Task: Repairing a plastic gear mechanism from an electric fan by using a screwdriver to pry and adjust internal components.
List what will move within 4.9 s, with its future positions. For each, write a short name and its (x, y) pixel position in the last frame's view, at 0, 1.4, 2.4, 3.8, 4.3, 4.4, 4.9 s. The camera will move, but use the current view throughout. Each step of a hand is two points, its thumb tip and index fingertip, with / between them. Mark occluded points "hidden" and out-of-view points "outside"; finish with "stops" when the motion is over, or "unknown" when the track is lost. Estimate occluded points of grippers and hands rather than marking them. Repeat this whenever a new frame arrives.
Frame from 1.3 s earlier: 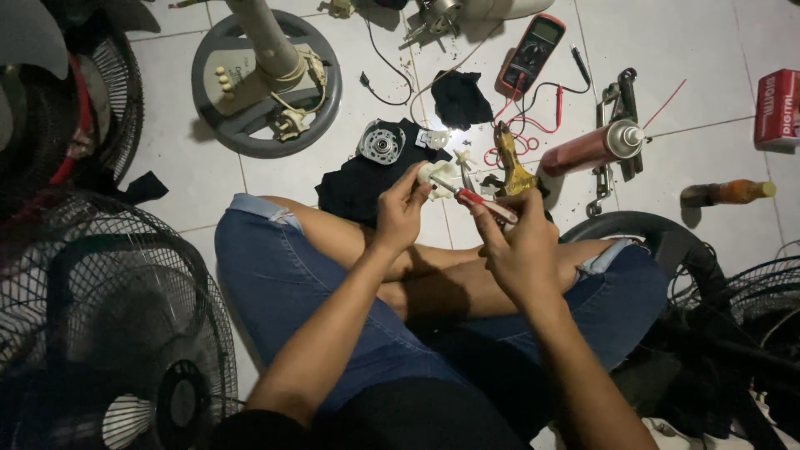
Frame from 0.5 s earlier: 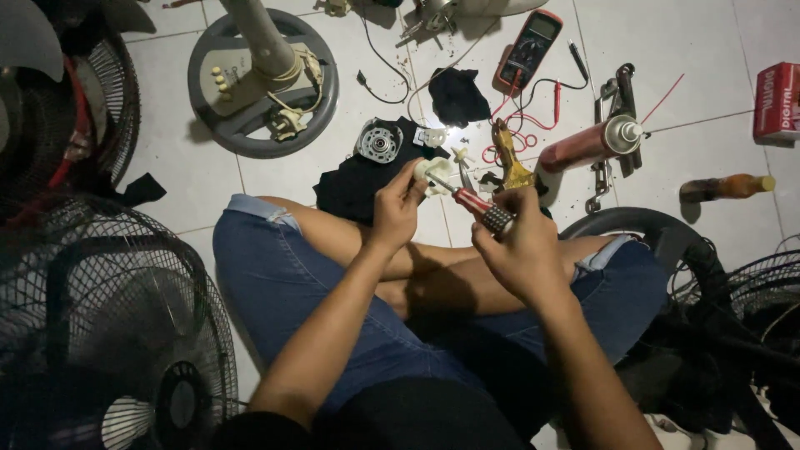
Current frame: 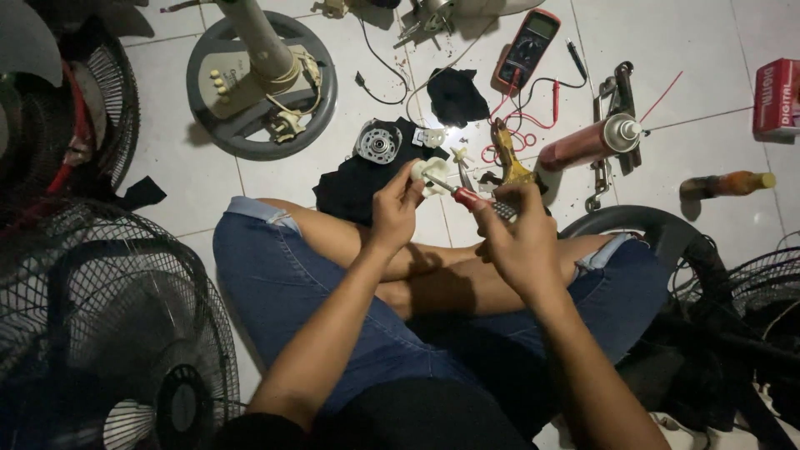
white plastic gear housing: (431, 176) (434, 181) (434, 182) (447, 200) (443, 192) stops
red-handled screwdriver: (469, 199) (463, 205) (501, 196) (489, 216) (488, 208) stops
left hand: (424, 182)/(419, 160) (429, 186)/(425, 166) (421, 180)/(428, 170) (442, 202)/(441, 185) (435, 193)/(436, 180) (435, 193)/(436, 179) (443, 196)/(439, 174)
right hand: (479, 207)/(498, 196) (469, 219)/(478, 209) (504, 207)/(525, 190) (495, 231)/(516, 220) (496, 221)/(505, 208) (496, 221)/(506, 208) (498, 214)/(503, 209)

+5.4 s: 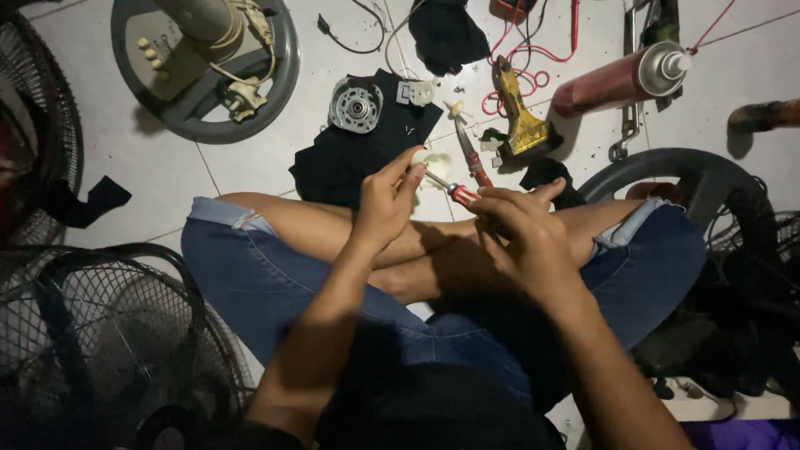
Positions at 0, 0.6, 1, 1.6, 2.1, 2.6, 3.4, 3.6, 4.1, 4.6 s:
red-handled screwdriver: (468, 198) (474, 199) (473, 202) (479, 208) (483, 209) (483, 213) (484, 212) (484, 213) (481, 210) (477, 208)
left hand: (423, 172)/(422, 152) (422, 170)/(423, 149) (424, 173)/(424, 150) (421, 176)/(419, 149) (414, 176)/(408, 145) (415, 174)/(407, 144) (416, 176)/(406, 145) (417, 175)/(407, 145) (416, 172)/(408, 142) (421, 170)/(416, 142)
right hand: (478, 226)/(470, 207) (482, 217)/(482, 203) (484, 222)/(484, 204) (492, 226)/(498, 208) (508, 225)/(509, 207) (499, 229)/(505, 209) (498, 228)/(504, 209) (498, 229)/(505, 210) (498, 226)/(506, 206) (483, 223)/(488, 206)

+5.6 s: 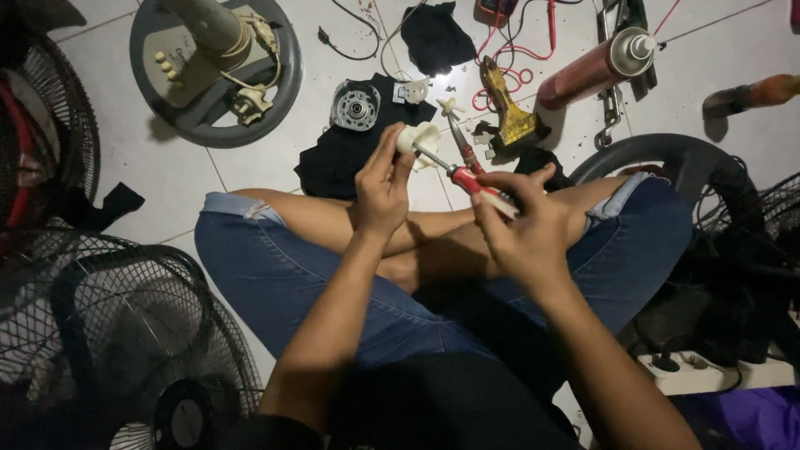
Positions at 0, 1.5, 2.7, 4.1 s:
white plastic gear housing: (419, 144) (418, 148) (423, 150) (425, 170)
left hand: (412, 153)/(402, 128) (406, 153)/(405, 129) (412, 154)/(411, 131) (424, 166)/(424, 152)

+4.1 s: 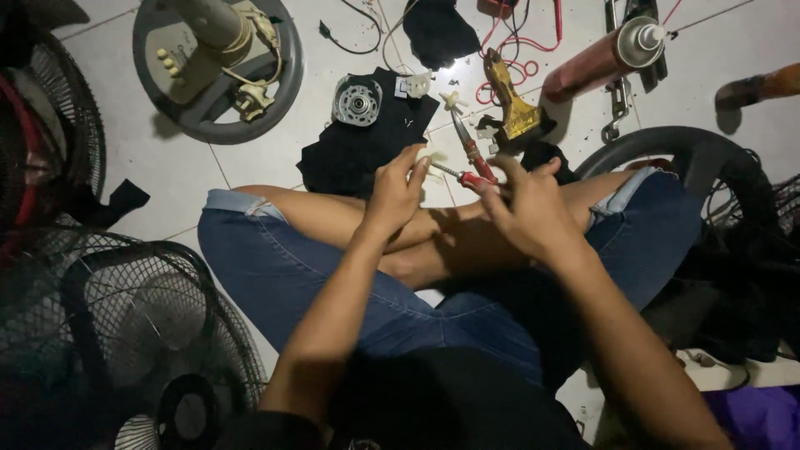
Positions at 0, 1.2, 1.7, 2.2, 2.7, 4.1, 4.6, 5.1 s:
white plastic gear housing: (430, 164) (428, 157) (429, 155) (436, 159) (405, 144) (404, 123) stops
red-handled screwdriver: (475, 183) (474, 180) (499, 151) (469, 140) (500, 128) (469, 55) (454, 66) (512, 2)
left hand: (429, 160)/(429, 146) (420, 156)/(419, 144) (418, 154)/(419, 141) (437, 166)/(435, 142) (395, 146)/(395, 130) (386, 124)/(390, 113) (386, 125)/(392, 113) (391, 127)/(396, 115)
right hand: (484, 189)/(485, 174) (481, 196)/(484, 168) (487, 174)/(492, 162) (439, 167)/(459, 157) (462, 159)/(483, 152) (480, 74)/(479, 54) (467, 87)/(464, 61) (464, 85)/(492, 45)

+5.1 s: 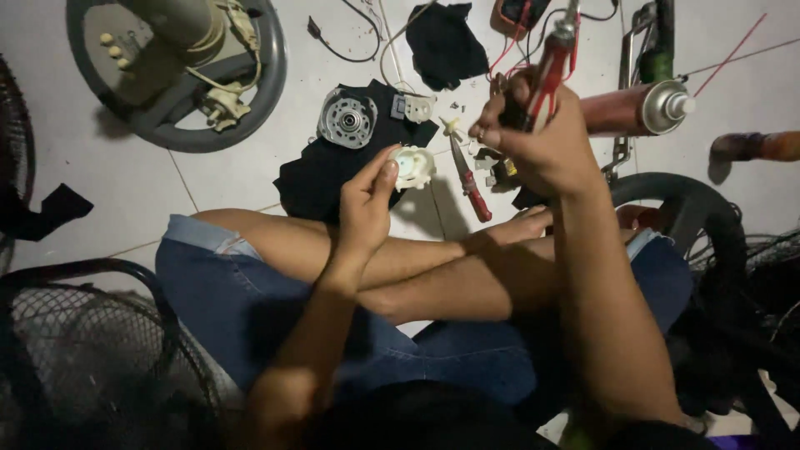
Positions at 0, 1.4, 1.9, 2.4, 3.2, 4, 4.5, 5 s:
white plastic gear housing: (412, 167) (417, 180) (415, 181) (418, 178) (420, 179) (418, 172) (422, 178) (425, 180)
red-handled screwdriver: (554, 65) (442, 138) (444, 130) (451, 130) (443, 132) (481, 213) (471, 216) (469, 219)
left hand: (394, 169)/(399, 151) (407, 178)/(412, 160) (415, 183)/(413, 160) (416, 183)/(413, 161) (414, 183)/(410, 161) (402, 177)/(410, 158) (410, 179)/(413, 158) (413, 180)/(415, 159)
right hand: (486, 144)/(523, 105) (429, 180)/(437, 154) (423, 177)/(437, 146) (425, 173)/(448, 140) (428, 174)/(446, 139) (504, 234)/(510, 207) (474, 232)/(484, 211) (473, 233)/(484, 212)

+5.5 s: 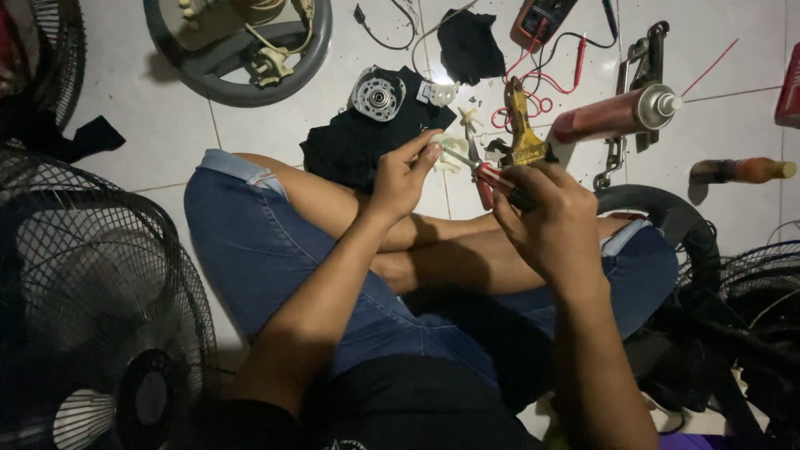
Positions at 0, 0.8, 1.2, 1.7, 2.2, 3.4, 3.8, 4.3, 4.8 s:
white plastic gear housing: (449, 153) (448, 150) (447, 149) (447, 149) (447, 151) (435, 144) (429, 140) stops
left hand: (439, 150)/(441, 133) (437, 147)/(438, 131) (435, 146)/(436, 130) (435, 145)/(438, 130) (438, 149)/(440, 132) (415, 132)/(423, 117) (417, 140)/(423, 122) (401, 127)/(418, 120) (412, 124)/(423, 121)
right hand: (496, 194)/(503, 171) (501, 194)/(506, 164) (503, 192)/(523, 156) (492, 203)/(502, 167) (483, 189)/(503, 163) (494, 181)/(515, 168) (497, 189)/(518, 177) (492, 203)/(505, 182) (485, 207)/(498, 185)

